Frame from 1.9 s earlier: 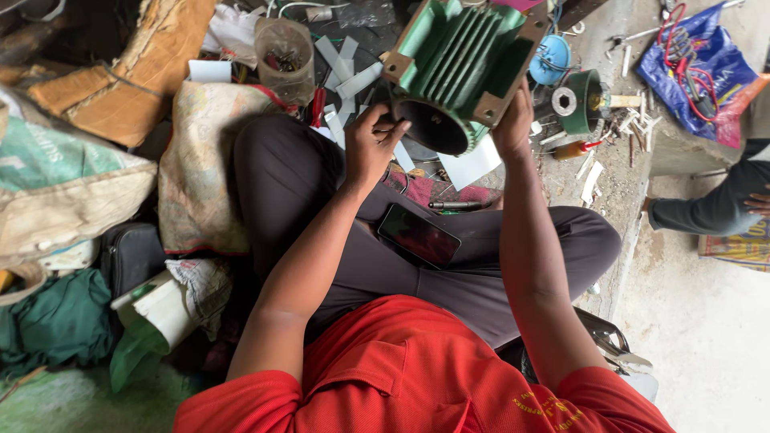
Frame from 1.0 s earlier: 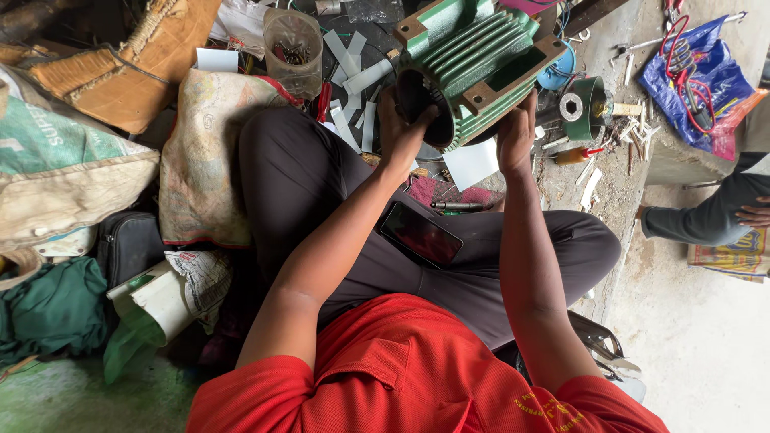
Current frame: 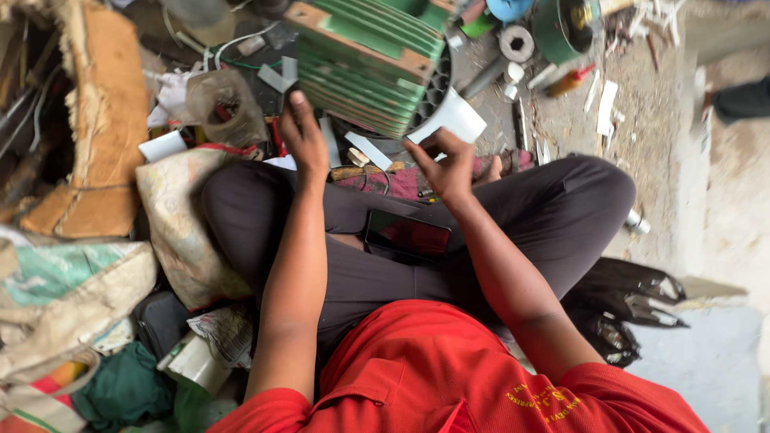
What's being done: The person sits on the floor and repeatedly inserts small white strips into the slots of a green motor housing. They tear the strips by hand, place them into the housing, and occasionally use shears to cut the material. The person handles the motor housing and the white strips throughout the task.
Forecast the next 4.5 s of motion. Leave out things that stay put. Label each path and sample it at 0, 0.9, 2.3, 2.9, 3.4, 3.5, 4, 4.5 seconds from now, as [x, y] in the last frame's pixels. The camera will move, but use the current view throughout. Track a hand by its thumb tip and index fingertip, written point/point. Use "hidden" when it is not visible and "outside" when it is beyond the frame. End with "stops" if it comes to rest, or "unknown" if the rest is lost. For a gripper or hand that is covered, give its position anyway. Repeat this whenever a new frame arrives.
narrow white insulation strip: [368, 150] [365, 168] [420, 164] [392, 183] [378, 163] [384, 163] [386, 165] [382, 174]
wider white insulation strip: hidden hidden hidden hidden hidden hidden [283, 95] [350, 182]
left hand: [298, 99]/[311, 95] [273, 104]/[277, 87] [420, 181]/[411, 153] [385, 187]/[384, 179] [297, 88]/[285, 81] [306, 89]/[286, 82] [282, 95]/[277, 90] [351, 192]/[355, 192]
right hand: [407, 145]/[421, 149] [387, 168]/[384, 168] [446, 143]/[450, 138] [421, 168]/[420, 165] [407, 162]/[404, 157] [408, 160]/[401, 152] [410, 162]/[404, 147] [388, 183]/[380, 164]

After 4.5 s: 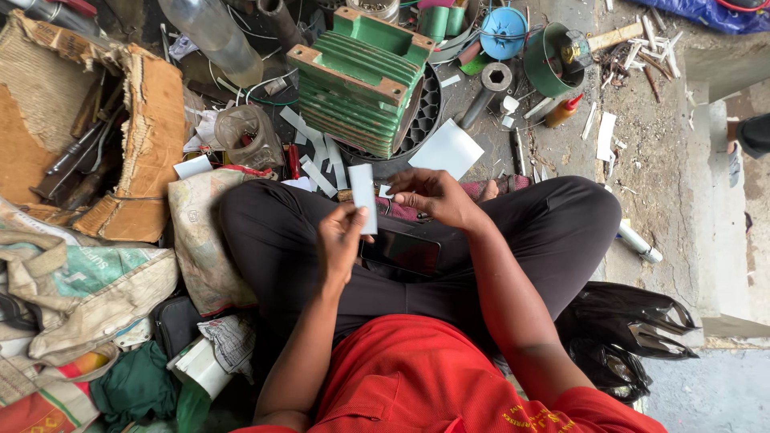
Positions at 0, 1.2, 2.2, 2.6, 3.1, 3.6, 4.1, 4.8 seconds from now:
wider white insulation strip: [363, 198] [421, 214] [403, 207] [385, 228] [383, 244] [400, 222] [406, 223] [407, 214]
left hand: [365, 209]/[369, 210] [397, 183]/[401, 178] [410, 190]/[405, 190] [409, 204]/[404, 203] [419, 225]/[418, 224] [406, 196]/[390, 190] [401, 194]/[403, 187] [408, 188]/[406, 178]
right hand: [399, 200]/[391, 184] [415, 184]/[414, 181] [423, 197]/[418, 187] [418, 203]/[419, 196] [419, 193]/[422, 188] stops

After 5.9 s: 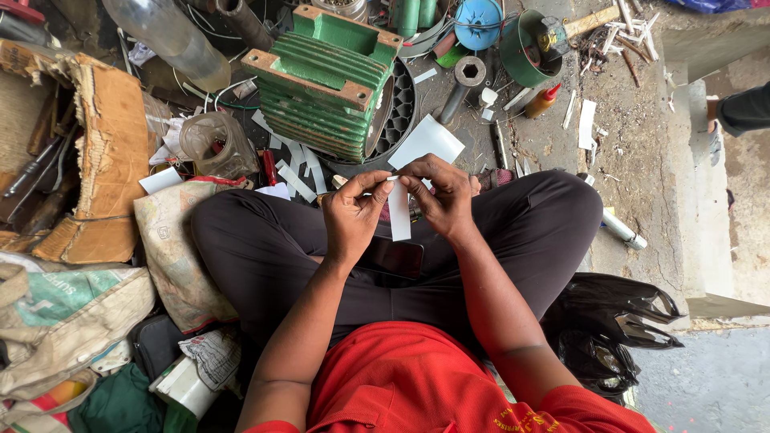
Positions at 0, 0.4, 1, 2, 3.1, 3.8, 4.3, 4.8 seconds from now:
wider white insulation strip: [398, 209] [397, 206] [406, 206] [410, 199] [412, 190] [405, 186] [402, 197] [377, 168]
left hand: [391, 184]/[389, 175] [391, 183]/[389, 176] [396, 186]/[398, 175] [407, 182]/[406, 176] [403, 176]/[401, 170] [403, 187]/[397, 172] [390, 180]/[388, 176] [340, 180]/[340, 175]
right hand: [401, 180]/[402, 176] [400, 184]/[404, 178] [408, 180]/[411, 179] [414, 182]/[415, 177] [411, 179]/[414, 173] [411, 180]/[417, 174] [426, 176]/[430, 167] [415, 168]/[412, 160]

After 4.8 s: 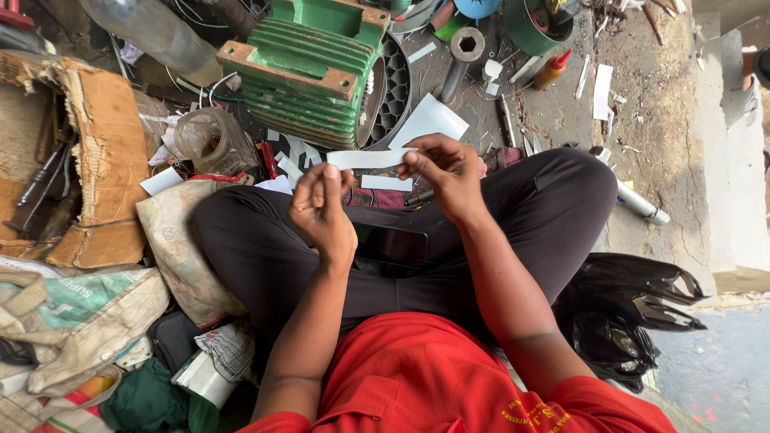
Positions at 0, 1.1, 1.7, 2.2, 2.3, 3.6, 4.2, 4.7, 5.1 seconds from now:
wider white insulation strip: [371, 158] [407, 203] [406, 199] [411, 196] [412, 195] [398, 188] [402, 191] [407, 183] [404, 192]
left hand: [332, 172]/[332, 167] [388, 173]/[388, 164] [391, 169]/[388, 160] [396, 172]/[391, 164] [396, 173]/[392, 164] [390, 175]/[385, 169] [395, 175]/[392, 166] [404, 178]/[399, 170] [391, 177]/[388, 170]
right hand: [410, 155]/[407, 147] [406, 175]/[402, 169] [402, 168]/[403, 162] [403, 167]/[408, 165] [404, 166]/[408, 162] [394, 175]/[399, 168] [401, 174]/[405, 169] [417, 171]/[420, 170] [425, 166]/[428, 157]

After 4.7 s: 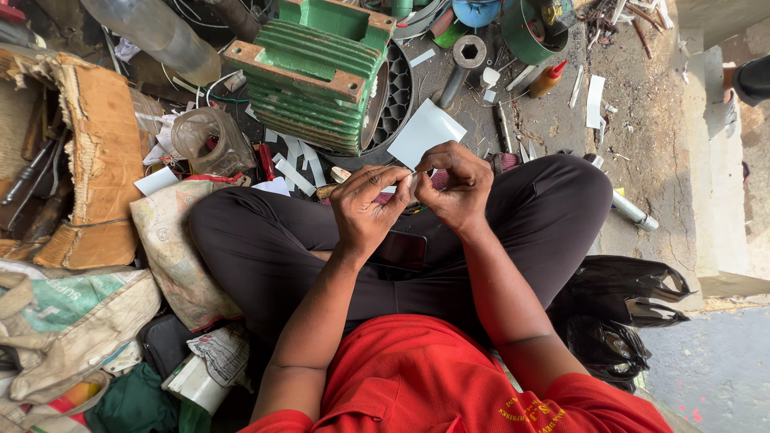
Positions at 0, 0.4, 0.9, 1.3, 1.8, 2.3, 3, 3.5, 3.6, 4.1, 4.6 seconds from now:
wider white insulation strip: [411, 183] [408, 192] [401, 199] [401, 204] [391, 184] [379, 184] [376, 188] [387, 184] stops
left hand: [408, 178]/[404, 169] [396, 176]/[393, 169] [391, 181]/[388, 173] [379, 182]/[374, 176] [375, 185]/[377, 174] [371, 183]/[368, 171] [366, 184]/[369, 177] [373, 190]/[372, 181] [377, 194]/[376, 184] [373, 188]/[373, 179] [373, 187]/[369, 172]
right hand: [421, 172]/[424, 170] [430, 167]/[432, 157] [398, 183]/[400, 175] [414, 184]/[414, 179] [387, 195]/[387, 187] [378, 191]/[380, 168] [383, 201]/[376, 176] [386, 198]/[384, 173] [387, 200]/[385, 176] stops

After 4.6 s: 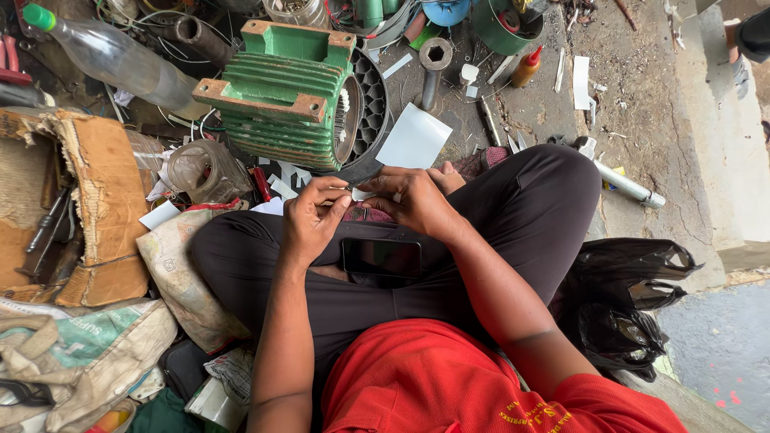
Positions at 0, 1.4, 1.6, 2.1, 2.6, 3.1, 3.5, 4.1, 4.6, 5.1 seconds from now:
green finned motor housing: [279, 96] [276, 106] [275, 113] [271, 114] [269, 111] [269, 108] [269, 104] [276, 101] [275, 96] [279, 95]
wider white insulation strip: [361, 194] [340, 151] [339, 153] [343, 159] [340, 159] [342, 157] [340, 156] [339, 160] hidden hidden
left hand: [349, 197]/[344, 182] [330, 181]/[296, 144] [326, 193]/[295, 155] [327, 195]/[297, 158] [326, 189]/[295, 151] [327, 186]/[296, 149] [327, 184]/[296, 140] [334, 177]/[302, 135] [332, 167]/[301, 126] [337, 166]/[305, 123]
right hand: [366, 207]/[360, 188] [342, 157]/[341, 146] [342, 159]/[343, 151] [340, 166]/[340, 154] [348, 169]/[351, 163] [351, 168]/[357, 166] [350, 169]/[352, 162] [345, 163]/[344, 156] [343, 160]/[347, 151] [347, 157]/[349, 151]

